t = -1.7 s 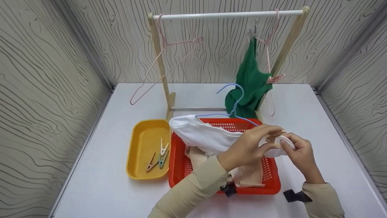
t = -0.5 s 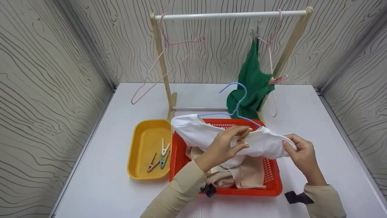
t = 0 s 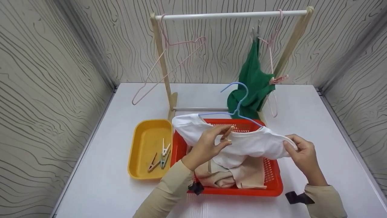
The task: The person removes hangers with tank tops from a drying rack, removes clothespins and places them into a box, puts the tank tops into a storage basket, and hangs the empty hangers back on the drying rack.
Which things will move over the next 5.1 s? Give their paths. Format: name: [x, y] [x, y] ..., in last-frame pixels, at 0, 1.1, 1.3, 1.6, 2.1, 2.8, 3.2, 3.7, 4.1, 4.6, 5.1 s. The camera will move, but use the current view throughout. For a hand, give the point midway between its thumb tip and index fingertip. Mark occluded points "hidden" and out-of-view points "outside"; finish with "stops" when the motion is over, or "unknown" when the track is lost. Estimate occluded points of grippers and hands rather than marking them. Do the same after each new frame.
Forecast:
tan clothespin: [227, 133] [199, 132] [195, 133] [183, 131] [171, 131] [154, 134] hidden hidden hidden hidden hidden
left hand: [237, 140] [209, 137] [204, 138] [193, 136] [180, 135] [164, 139] [158, 144] [154, 151] [154, 156] [159, 144] [167, 133]

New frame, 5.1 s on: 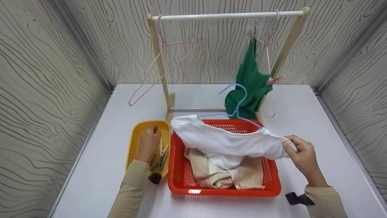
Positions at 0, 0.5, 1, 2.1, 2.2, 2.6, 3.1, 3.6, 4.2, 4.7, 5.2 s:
blue wire hanger: [234, 116] [234, 117] [233, 118] [232, 120] [231, 120] [228, 121] [229, 121] [229, 121] [222, 119] [218, 118] [215, 115]
left hand: [165, 134] [172, 128] [183, 126] [196, 128] [198, 128] [205, 128] [207, 128] [208, 129] [201, 126] [198, 126] [195, 125]
right hand: [286, 148] [286, 148] [285, 148] [283, 148] [283, 148] [280, 148] [278, 145] [278, 145] [286, 143] [291, 144] [293, 146]

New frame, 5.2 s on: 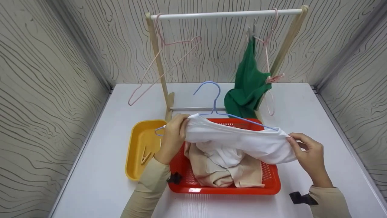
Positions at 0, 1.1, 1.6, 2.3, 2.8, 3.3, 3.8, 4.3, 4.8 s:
white tank top: [234, 141] [230, 146] [228, 149] [225, 151] [225, 151] stops
blue wire hanger: [215, 114] [217, 116] [221, 122] [225, 125] [227, 129] [227, 129] [227, 129] [229, 132] [230, 134]
left hand: [195, 124] [195, 123] [200, 127] [204, 130] [207, 132] [207, 132] [208, 132] stops
right hand: [292, 144] [277, 158] [262, 167] [250, 180] [249, 180] [253, 174] [266, 159] [277, 152] [279, 149]

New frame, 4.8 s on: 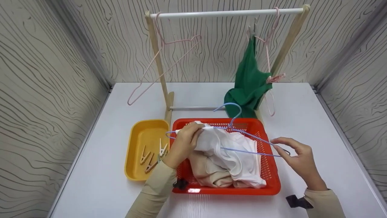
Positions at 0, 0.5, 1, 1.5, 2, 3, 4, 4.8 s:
blue wire hanger: [230, 134] [230, 134] [230, 134] [234, 133] [239, 133] [252, 132] [260, 118] [246, 106]
left hand: [210, 134] [209, 134] [209, 135] [204, 135] [201, 135] [190, 132] [201, 147] [203, 179]
right hand: [279, 150] [277, 153] [278, 152] [283, 151] [288, 152] [306, 153] [310, 149] [293, 141]

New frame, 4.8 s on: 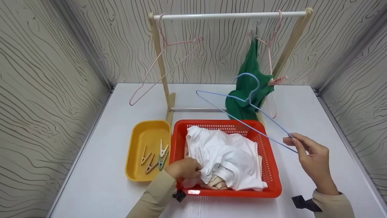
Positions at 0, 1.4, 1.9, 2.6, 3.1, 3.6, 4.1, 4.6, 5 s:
blue wire hanger: [247, 108] [240, 79] [238, 67] [237, 57] [239, 55] [235, 53] [230, 54] [225, 57] [221, 58]
left hand: [204, 181] [209, 157] stops
right hand: [294, 143] [281, 116] [276, 105] [272, 94] [271, 90] [265, 87] [258, 89] [252, 90] [247, 93]

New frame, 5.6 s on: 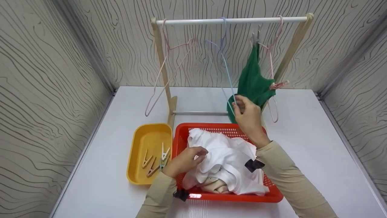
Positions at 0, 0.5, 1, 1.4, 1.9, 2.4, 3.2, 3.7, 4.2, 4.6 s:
right hand: [238, 107] [246, 110] [256, 110] [271, 104] [282, 102] [281, 99] [278, 98] [284, 97] stops

